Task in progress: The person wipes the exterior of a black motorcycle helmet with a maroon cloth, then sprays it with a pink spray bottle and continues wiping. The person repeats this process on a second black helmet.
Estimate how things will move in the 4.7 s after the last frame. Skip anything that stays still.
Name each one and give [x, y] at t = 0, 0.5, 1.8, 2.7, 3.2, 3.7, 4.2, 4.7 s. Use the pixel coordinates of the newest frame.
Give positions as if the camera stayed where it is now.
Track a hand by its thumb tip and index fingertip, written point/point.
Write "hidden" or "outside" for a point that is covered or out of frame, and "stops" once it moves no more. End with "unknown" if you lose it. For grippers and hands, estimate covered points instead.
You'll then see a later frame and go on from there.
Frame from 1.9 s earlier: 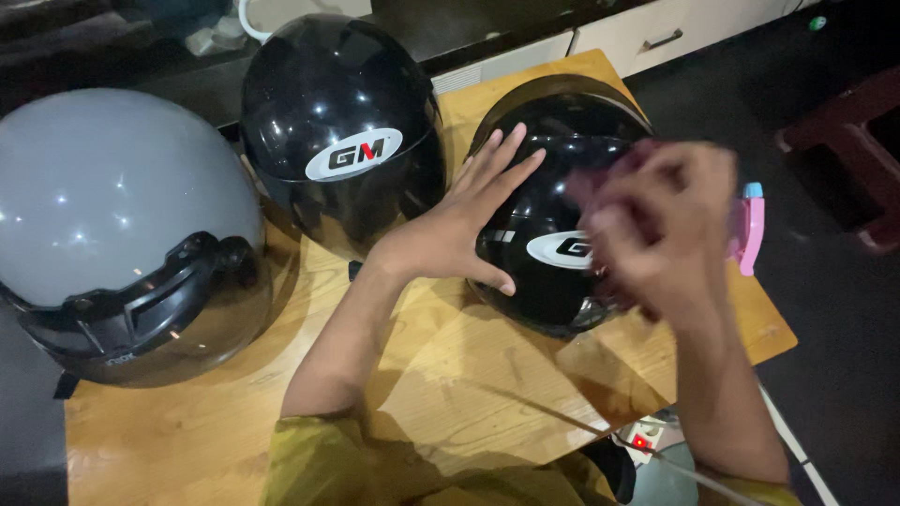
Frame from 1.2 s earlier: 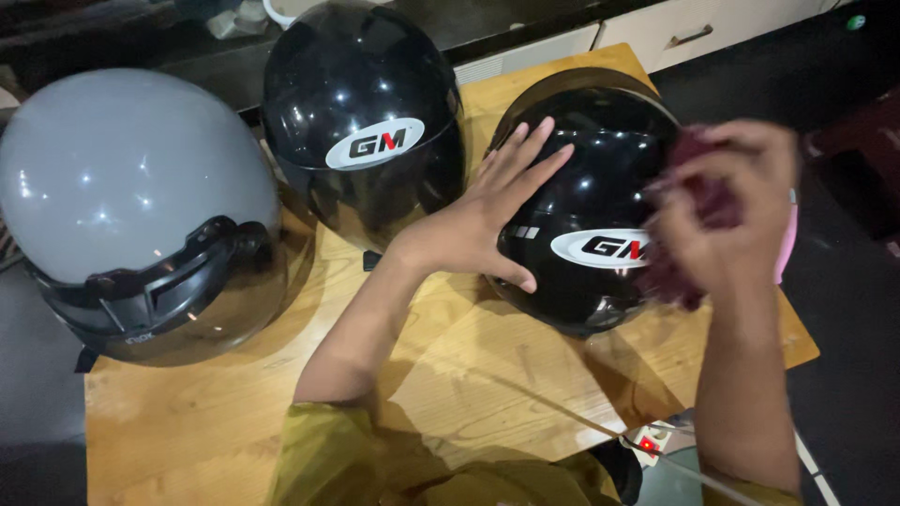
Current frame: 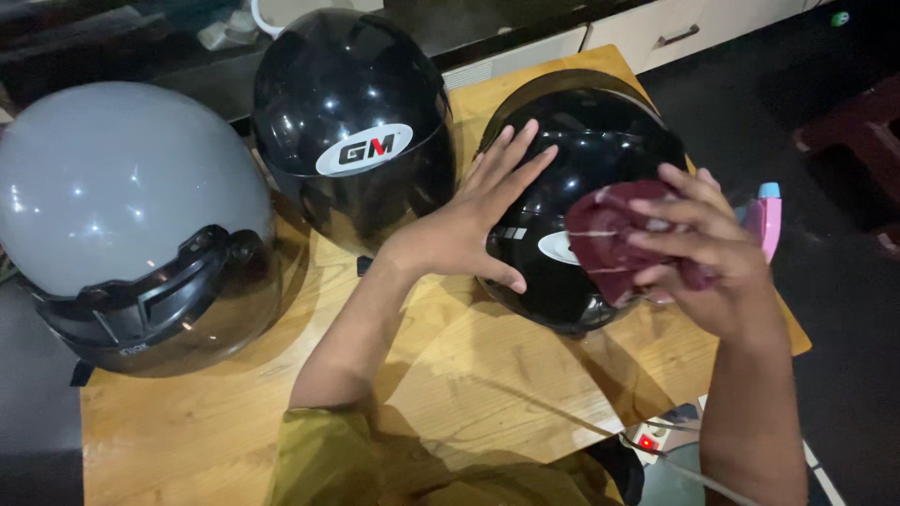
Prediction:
maroon cloth with white stripes: [624, 236] [632, 232] [627, 220] [627, 219] [660, 197] [691, 182] [677, 213] [668, 169]
right hand: [633, 269]/[647, 217] [652, 262]/[645, 252] [598, 223]/[639, 190] [639, 223]/[619, 215] [686, 180]/[665, 169] [616, 199]/[691, 186] [654, 212]/[688, 178] [668, 171]/[638, 153]

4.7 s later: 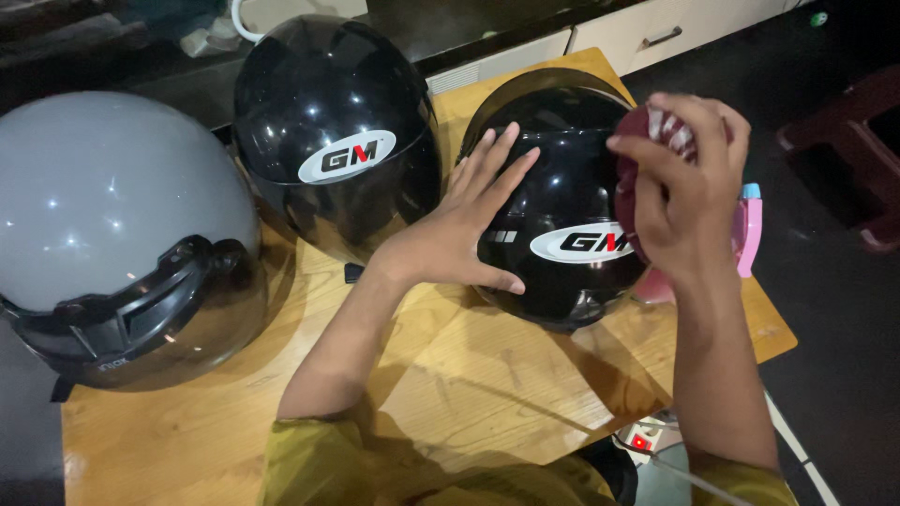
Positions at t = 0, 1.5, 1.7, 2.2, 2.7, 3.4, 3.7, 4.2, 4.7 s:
maroon cloth with white stripes: [651, 169] [694, 164] [626, 186] [616, 210] [659, 192] [637, 203] [670, 187] [655, 180] [631, 186]
right hand: [652, 171]/[621, 154] [645, 180]/[671, 165] [579, 221]/[597, 210] [578, 238]/[610, 200] [603, 232]/[668, 159] [601, 223]/[647, 175] [620, 212]/[672, 165] [606, 207]/[655, 159] [602, 211]/[632, 179]

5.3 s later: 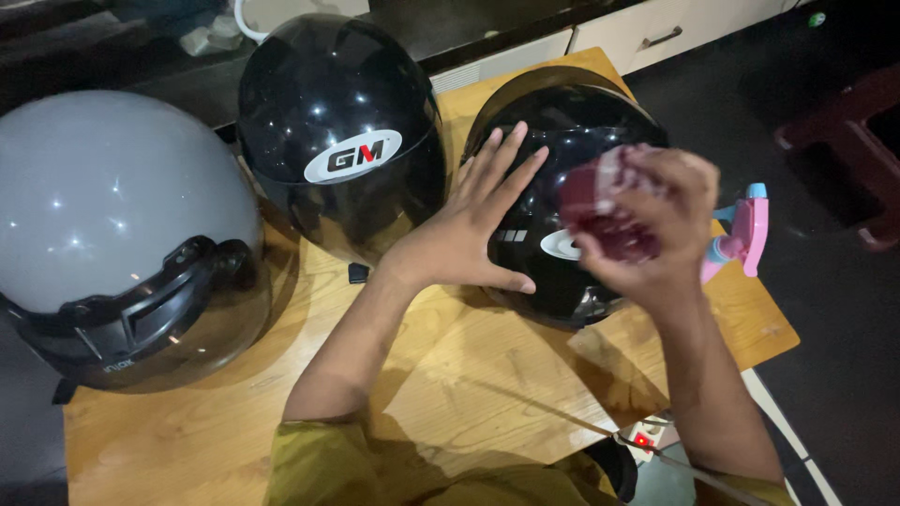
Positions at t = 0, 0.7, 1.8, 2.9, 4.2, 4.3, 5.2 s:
maroon cloth with white stripes: [612, 207] [671, 174] [609, 209] [651, 192] [604, 205] [627, 200] [591, 207]
right hand: [590, 241]/[617, 206] [642, 194]/[678, 158] [576, 247]/[612, 221] [589, 213]/[653, 194] [592, 227]/[598, 203] [611, 221]/[605, 200] [568, 243]/[584, 226]

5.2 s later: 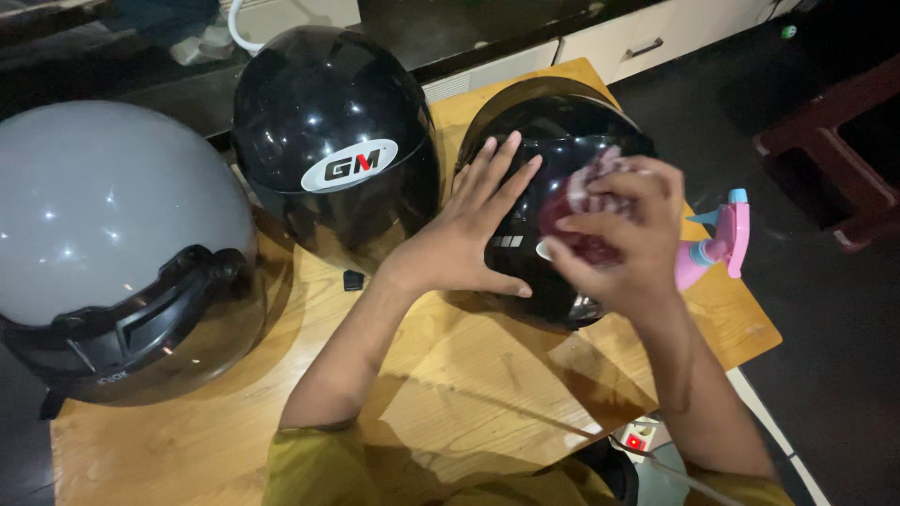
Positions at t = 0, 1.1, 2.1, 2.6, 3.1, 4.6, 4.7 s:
black GM motorcycle helmet: [557, 202] [552, 203] [554, 197] [557, 196] [563, 194] [586, 200] [589, 195]
maroon cloth with white stripes: [585, 214] [661, 192] [680, 186] [687, 197] [684, 216] [580, 170] [579, 164]
left hand: [525, 298]/[536, 159] [522, 299]/[535, 160] [525, 294]/[538, 154] [523, 294]/[537, 154] [526, 290]/[540, 153] [568, 207]/[540, 145] [569, 201]/[534, 145]
right hand: [563, 249]/[578, 232] [634, 206]/[661, 169] [649, 200]/[677, 169] [660, 208]/[693, 171] [650, 232]/[683, 207] [716, 218]/[686, 142] [719, 183]/[674, 114]

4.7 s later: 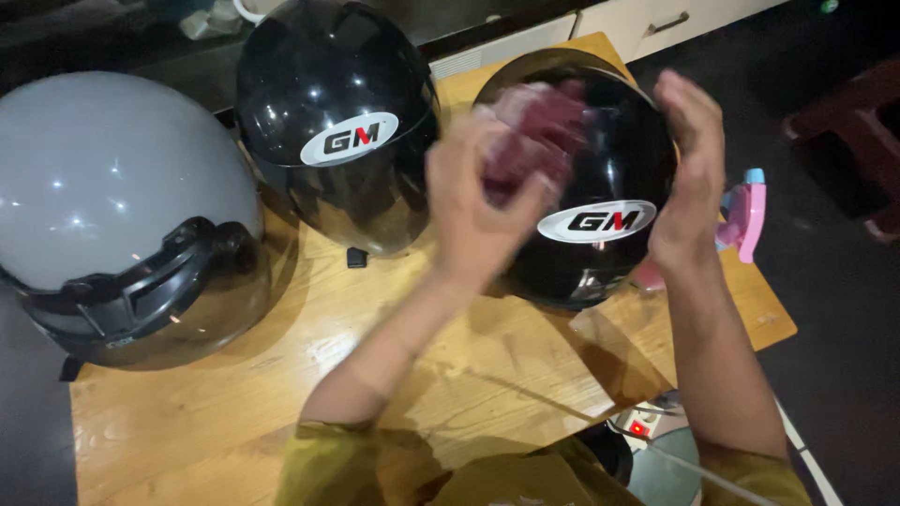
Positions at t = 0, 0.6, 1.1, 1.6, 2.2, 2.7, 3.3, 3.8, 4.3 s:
black GM motorcycle helmet: [574, 180] [564, 189] [593, 233] [605, 237] [597, 241] [595, 231] [583, 137] [557, 97] [554, 89]
maroon cloth with white stripes: [534, 141] [537, 261] [446, 302] [424, 289] stops
left hand: [555, 186]/[518, 129] [528, 299]/[521, 268] [466, 333]/[460, 272] [580, 199]/[570, 117] [514, 168]/[502, 133] [561, 323]/[467, 229] [553, 239]/[454, 151] [552, 184]/[441, 116] [553, 181]/[447, 126]
right hand: [704, 166]/[663, 95] [583, 180]/[622, 95] [594, 318]/[657, 239] [611, 360]/[670, 285] [614, 349]/[670, 284] [638, 335]/[712, 232] [609, 224]/[702, 134] [605, 152]/[666, 80] [608, 140]/[655, 71]

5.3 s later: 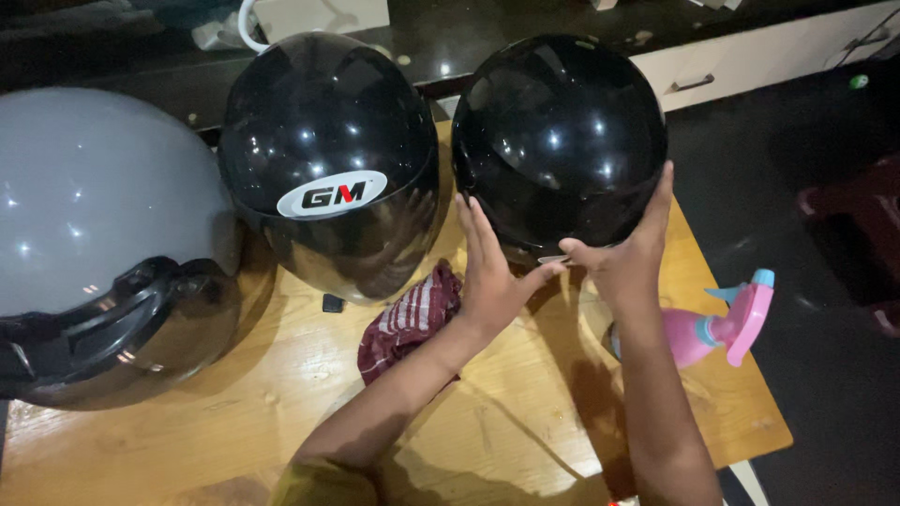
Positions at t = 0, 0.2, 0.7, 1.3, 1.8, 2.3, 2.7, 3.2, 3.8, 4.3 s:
black GM motorcycle helmet: [560, 148] [559, 145] [547, 127] [545, 120] [543, 117] [543, 130] stops
maroon cloth with white stripes: [409, 323] [409, 323] [409, 323] [409, 323] [409, 323] [408, 313] [391, 341] [389, 352] [366, 341] [316, 247]
left hand: [561, 270]/[467, 199] [556, 261]/[464, 189] [545, 245]/[463, 174] [534, 241]/[477, 178] [531, 242]/[475, 176] [444, 377]/[440, 327] [392, 412]/[366, 355] [370, 460]/[326, 396] [314, 415]/[291, 353] [281, 293]/[191, 266]
right hand: [557, 243]/[673, 165] [547, 241]/[673, 167] [527, 223]/[650, 152] [527, 213]/[643, 146] [525, 210]/[639, 147] [484, 256]/[541, 191] [431, 331]/[427, 281] [391, 382]/[376, 339] [390, 354]/[379, 311] [380, 269]/[430, 190]

